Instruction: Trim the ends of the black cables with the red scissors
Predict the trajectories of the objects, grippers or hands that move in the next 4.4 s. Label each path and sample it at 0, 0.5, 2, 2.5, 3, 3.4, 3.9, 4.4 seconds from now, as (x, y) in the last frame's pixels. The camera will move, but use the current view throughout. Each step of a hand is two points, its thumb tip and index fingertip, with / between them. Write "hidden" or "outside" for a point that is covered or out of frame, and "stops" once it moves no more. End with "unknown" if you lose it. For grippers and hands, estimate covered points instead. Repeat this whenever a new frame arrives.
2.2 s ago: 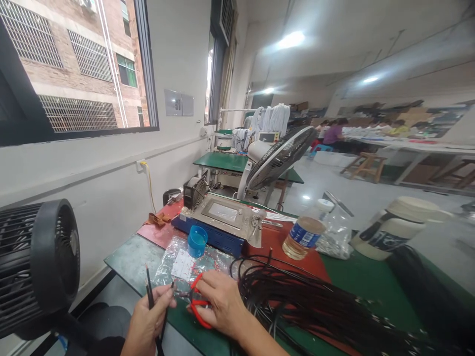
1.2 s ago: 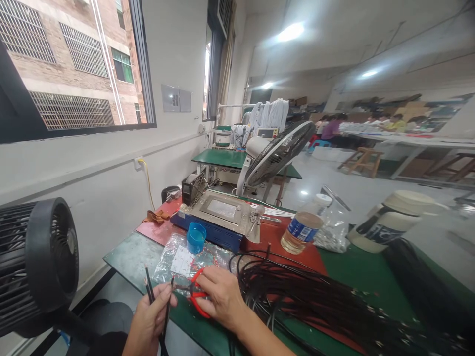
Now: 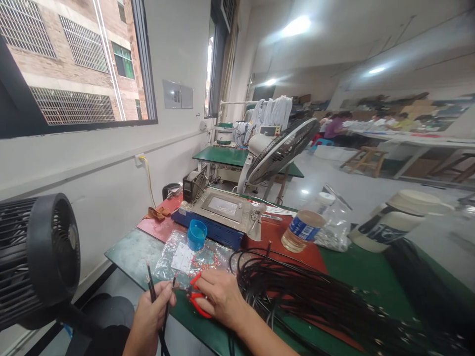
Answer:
red-handled scissors: (194, 292) (203, 276) (207, 274) (206, 273) (202, 284) (198, 300) (203, 303) (404, 311)
black cable: (167, 307) (171, 309) hidden hidden hidden (166, 302) (190, 322) (355, 329)
black cable: (152, 289) (155, 292) hidden hidden hidden (146, 293) (154, 299) (175, 288)
left hand: (175, 282)/(173, 301) (180, 285)/(180, 286) unknown
right hand: (193, 290)/(201, 293) (192, 280)/(202, 284) (197, 282)/(203, 288) (198, 279)/(203, 290) (194, 297)/(198, 302) (194, 311)/(198, 319) (189, 312)/(201, 321) (379, 290)/(388, 309)

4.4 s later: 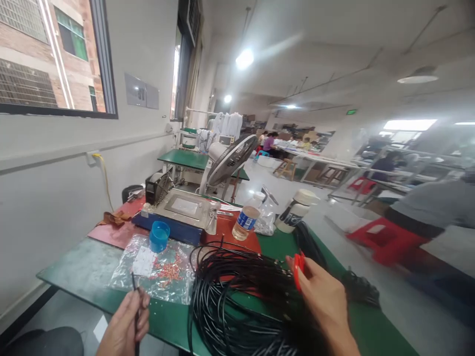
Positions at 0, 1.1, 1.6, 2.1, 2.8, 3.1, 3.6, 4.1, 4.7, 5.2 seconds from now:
red-handled scissors: (298, 268) (174, 272) (159, 294) (160, 293) (168, 280) (170, 274) (171, 276) (167, 281) (157, 295) (157, 297)
black cable: (136, 294) (146, 291) (124, 285) (130, 284) (143, 288) (147, 288) (148, 287) (135, 288) (124, 291) (125, 291)
left hand: (143, 293)/(145, 291) (157, 288)/(159, 291) (140, 278)/(140, 278) (146, 279)/(144, 281) (158, 288)/(158, 286) (160, 289)/(160, 287) (158, 288)/(161, 294) (146, 286)/(148, 282) (140, 286)/(139, 280) (139, 287)/(139, 282)
right hand: (286, 257)/(291, 269) (160, 279)/(162, 285) (148, 307)/(167, 301) (154, 304)/(174, 301) (159, 285)/(164, 297) (162, 275)/(164, 293) (162, 279)/(165, 296) (155, 291)/(166, 290) (157, 295)/(161, 290) (157, 294)/(162, 291)

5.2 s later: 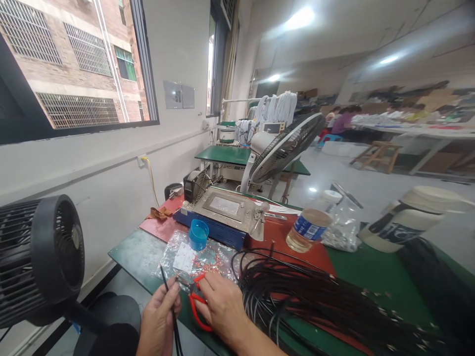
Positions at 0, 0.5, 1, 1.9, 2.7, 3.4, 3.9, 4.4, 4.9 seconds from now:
red-handled scissors: (195, 296) (196, 295) (197, 295) (209, 275) (208, 282) (207, 283) (206, 281) (204, 284) (207, 278)
black cable: (165, 283) (164, 282) (160, 288) (180, 295) (186, 293) (186, 294) (182, 293) stops
black cable: (177, 328) (174, 331) (171, 331) (187, 337) (191, 336) (187, 335) stops
left hand: (178, 283)/(178, 277) (177, 284)/(179, 280) (177, 283)/(178, 278) (196, 293)/(194, 289) (198, 292)/(202, 305) (199, 295)/(200, 311) (196, 293)/(199, 299) (193, 291)/(196, 289) (193, 292)/(195, 291)
right hand: (195, 293)/(200, 292) (198, 290)/(202, 293) (200, 289)/(204, 298) (199, 276)/(203, 290) (199, 284)/(205, 301) (199, 282)/(203, 301) (198, 283)/(203, 302) (196, 288)/(201, 301) (198, 280)/(202, 297)

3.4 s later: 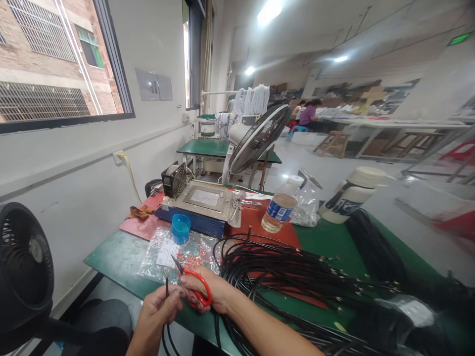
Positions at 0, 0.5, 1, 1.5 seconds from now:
left hand: (180, 289)/(182, 305) (177, 288)/(181, 293) (174, 287)/(178, 284) (174, 288)/(178, 286)

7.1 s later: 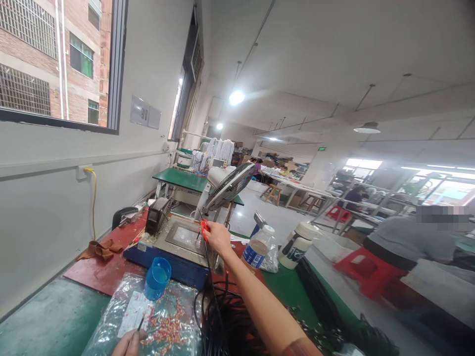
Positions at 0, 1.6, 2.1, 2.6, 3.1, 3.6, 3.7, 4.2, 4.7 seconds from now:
red-handled scissors: (204, 228) (202, 228) (185, 268) (178, 291) outside outside (169, 355) (177, 344) (174, 346)
black cable: hidden hidden (135, 332) (129, 353) outside outside outside outside outside
black cable: (208, 259) (206, 260) (177, 304) (164, 335) outside outside outside outside outside
right hand: (202, 227)/(205, 233) (201, 229)/(201, 234) (178, 265)/(176, 268) (176, 283)/(173, 290) outside outside outside outside outside

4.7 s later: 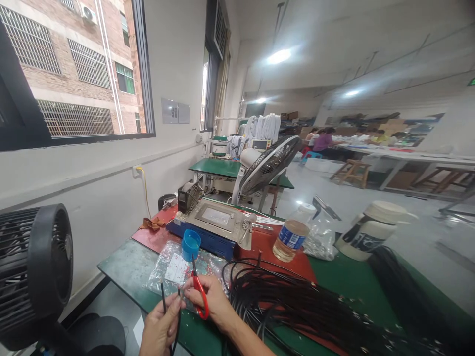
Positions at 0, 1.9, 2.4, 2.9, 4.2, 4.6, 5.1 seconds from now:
red-handled scissors: (197, 283) hidden (209, 285) (207, 307) (218, 284) (216, 293) (215, 294)
black cable: (179, 304) hidden hidden (172, 330) (180, 332) (186, 344) (198, 349)
left hand: (179, 297)/(181, 294) (161, 203)/(159, 198) (176, 264)/(176, 257) (187, 285)/(187, 294) (195, 295)/(196, 292) (205, 302)/(203, 302) (205, 300)/(207, 310)

